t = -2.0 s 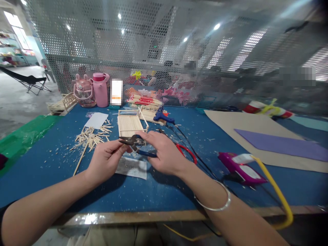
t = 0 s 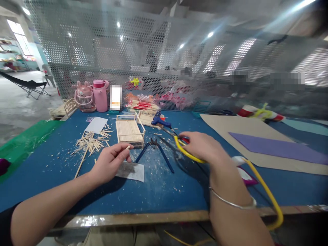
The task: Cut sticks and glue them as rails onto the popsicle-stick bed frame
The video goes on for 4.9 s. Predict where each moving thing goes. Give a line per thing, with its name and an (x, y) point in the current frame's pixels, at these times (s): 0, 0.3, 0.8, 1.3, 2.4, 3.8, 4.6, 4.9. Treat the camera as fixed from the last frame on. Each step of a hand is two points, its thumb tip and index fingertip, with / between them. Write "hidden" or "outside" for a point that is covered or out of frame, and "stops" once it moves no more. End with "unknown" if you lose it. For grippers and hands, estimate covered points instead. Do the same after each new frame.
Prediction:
scissors with red and yellow handles: (180, 143) (159, 135) (132, 151) (134, 151) (136, 154) (139, 150) (138, 153) (137, 154)
left hand: (129, 150)/(134, 149) (130, 148)/(134, 148) (124, 147)/(127, 154) (126, 149)/(132, 153) (125, 150)/(129, 155) (125, 149)/(130, 151) (121, 154)/(130, 154) (122, 153)/(130, 158)
right hand: (181, 146)/(178, 137) (156, 145)/(152, 133) (127, 172)/(131, 148) (127, 176)/(130, 148) (130, 165)/(130, 149) (130, 163)/(131, 146) (127, 183)/(130, 145) (126, 178)/(131, 147)

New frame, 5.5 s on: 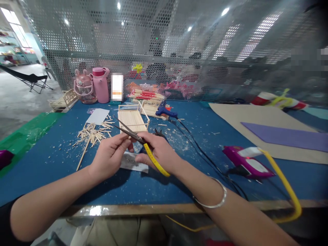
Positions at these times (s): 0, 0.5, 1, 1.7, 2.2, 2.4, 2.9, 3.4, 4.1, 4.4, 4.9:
scissors with red and yellow handles: (145, 143) (174, 121) (180, 142) (191, 149) stops
short wooden stick: (128, 139) (128, 137) (134, 140) (143, 128) (134, 128) (134, 128) (135, 127) (134, 127) (134, 127) (133, 127) (139, 144)
left hand: (129, 140)/(134, 147) (130, 139)/(136, 140) (131, 144)/(138, 134) (109, 122)/(110, 116) (125, 132)/(125, 133) (125, 130)/(125, 132) (125, 129)/(125, 132) (124, 132)/(125, 132) (125, 131)/(124, 132) (125, 131)/(123, 131) (134, 146)/(141, 141)
right hand: (132, 159)/(135, 143) (162, 129)/(166, 124) (182, 144)/(182, 140) (143, 131)/(141, 131) (144, 130)/(142, 130) (144, 130)/(141, 130) (147, 130)/(145, 128) (144, 128)/(144, 129) (146, 129)/(147, 130) (144, 130)/(140, 130) (142, 143)/(141, 144)

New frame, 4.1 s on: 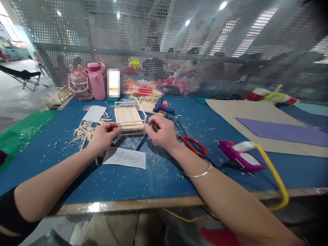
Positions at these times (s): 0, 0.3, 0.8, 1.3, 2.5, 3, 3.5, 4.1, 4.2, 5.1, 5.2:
scissors with red and yellow handles: (188, 143) (188, 143) (188, 143) (180, 142) (166, 118) (138, 139) stops
short wooden stick: (132, 124) (131, 124) (136, 140) (133, 137) (126, 132) (122, 134) hidden hidden hidden hidden hidden
left hand: (123, 128)/(121, 129) (122, 128)/(121, 128) (132, 143)/(138, 138) (136, 142)/(140, 137) (129, 133)/(134, 134) (126, 134)/(130, 141) (126, 136)/(133, 136) (123, 137)/(129, 135) stops
right hand: (144, 125)/(144, 126) (142, 127)/(138, 127) (139, 140)/(139, 141) (171, 134)/(178, 135) (161, 136)/(156, 124) (125, 163)/(131, 135) (125, 164)/(131, 132) (124, 167)/(130, 133) (123, 166)/(130, 134) (123, 172)/(129, 134) (124, 174)/(130, 133)

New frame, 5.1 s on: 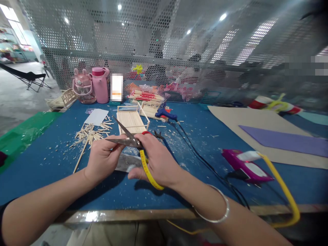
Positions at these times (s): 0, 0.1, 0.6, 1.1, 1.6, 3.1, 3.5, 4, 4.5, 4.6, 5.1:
scissors with red and yellow handles: (141, 146) (141, 147) (142, 148) (141, 147) (142, 147) (142, 147) (142, 148) (143, 149) (151, 140) (173, 125) (181, 146)
short wooden stick: hidden hidden hidden hidden (128, 142) (128, 141) (128, 142) (127, 140) (127, 139) (129, 142) (126, 149)
left hand: (124, 142)/(131, 141) (123, 142)/(130, 141) (122, 143)/(131, 142) (124, 142)/(131, 143) (121, 145)/(131, 146) (122, 146)/(133, 145) (123, 145)/(132, 146) (124, 144)/(129, 153) (127, 140)/(130, 150) (131, 145)/(131, 154) (127, 154)/(124, 158)
right hand: (124, 180)/(132, 139) (126, 182)/(132, 139) (126, 177)/(133, 142) (127, 170)/(134, 144) (126, 181)/(132, 140) (128, 181)/(132, 140) (128, 181)/(132, 142) (130, 174)/(134, 145) (140, 149)/(145, 137) (159, 133)/(164, 123) (178, 141)/(176, 137)

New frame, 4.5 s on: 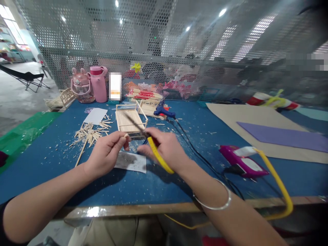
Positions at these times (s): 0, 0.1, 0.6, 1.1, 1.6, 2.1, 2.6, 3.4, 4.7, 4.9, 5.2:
scissors with red and yellow handles: (149, 137) (169, 122) (179, 143) (186, 145) stops
short wooden stick: (126, 137) (128, 140) (125, 147) (126, 147) (139, 142) (141, 146) (142, 146) (143, 146) (153, 157) stops
left hand: (126, 138)/(129, 147) (129, 142)/(130, 151) (125, 151)/(124, 156) (128, 151)/(123, 155) (131, 141)/(133, 148) (131, 163)/(132, 159) (130, 163)/(131, 159) (131, 162)/(128, 156) (134, 164)/(136, 160) stops
right hand: (138, 146)/(143, 134) (157, 130)/(162, 121) (176, 138)/(174, 134) (145, 142)/(147, 144) (140, 145)/(134, 147) (136, 148)/(141, 158) (135, 150)/(138, 157) (136, 150)/(142, 156) (145, 155)/(146, 164) stops

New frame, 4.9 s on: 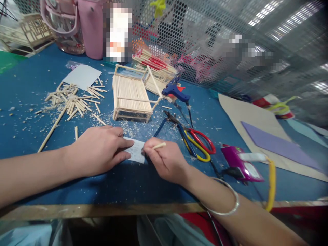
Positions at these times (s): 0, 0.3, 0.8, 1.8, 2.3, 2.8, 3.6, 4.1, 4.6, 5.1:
short wooden stick: (156, 147) (155, 149) (155, 149) (154, 153) (155, 155) (156, 141) (143, 142) (146, 154) (148, 150) (155, 137)
left hand: (129, 152)/(132, 146) (129, 152)/(132, 145) (129, 152)/(132, 145) (129, 152)/(130, 146) (129, 153)/(131, 146) (143, 159)/(140, 157) (133, 149)/(132, 146) (133, 150)/(133, 145) stops
right hand: (146, 145)/(144, 154) (146, 145)/(144, 154) (146, 148)/(145, 158) (145, 156)/(146, 166) (145, 156)/(145, 165) (155, 139)/(150, 144) (148, 146)/(141, 148) (150, 151)/(144, 154) (150, 146)/(155, 153) (155, 138)/(150, 141)

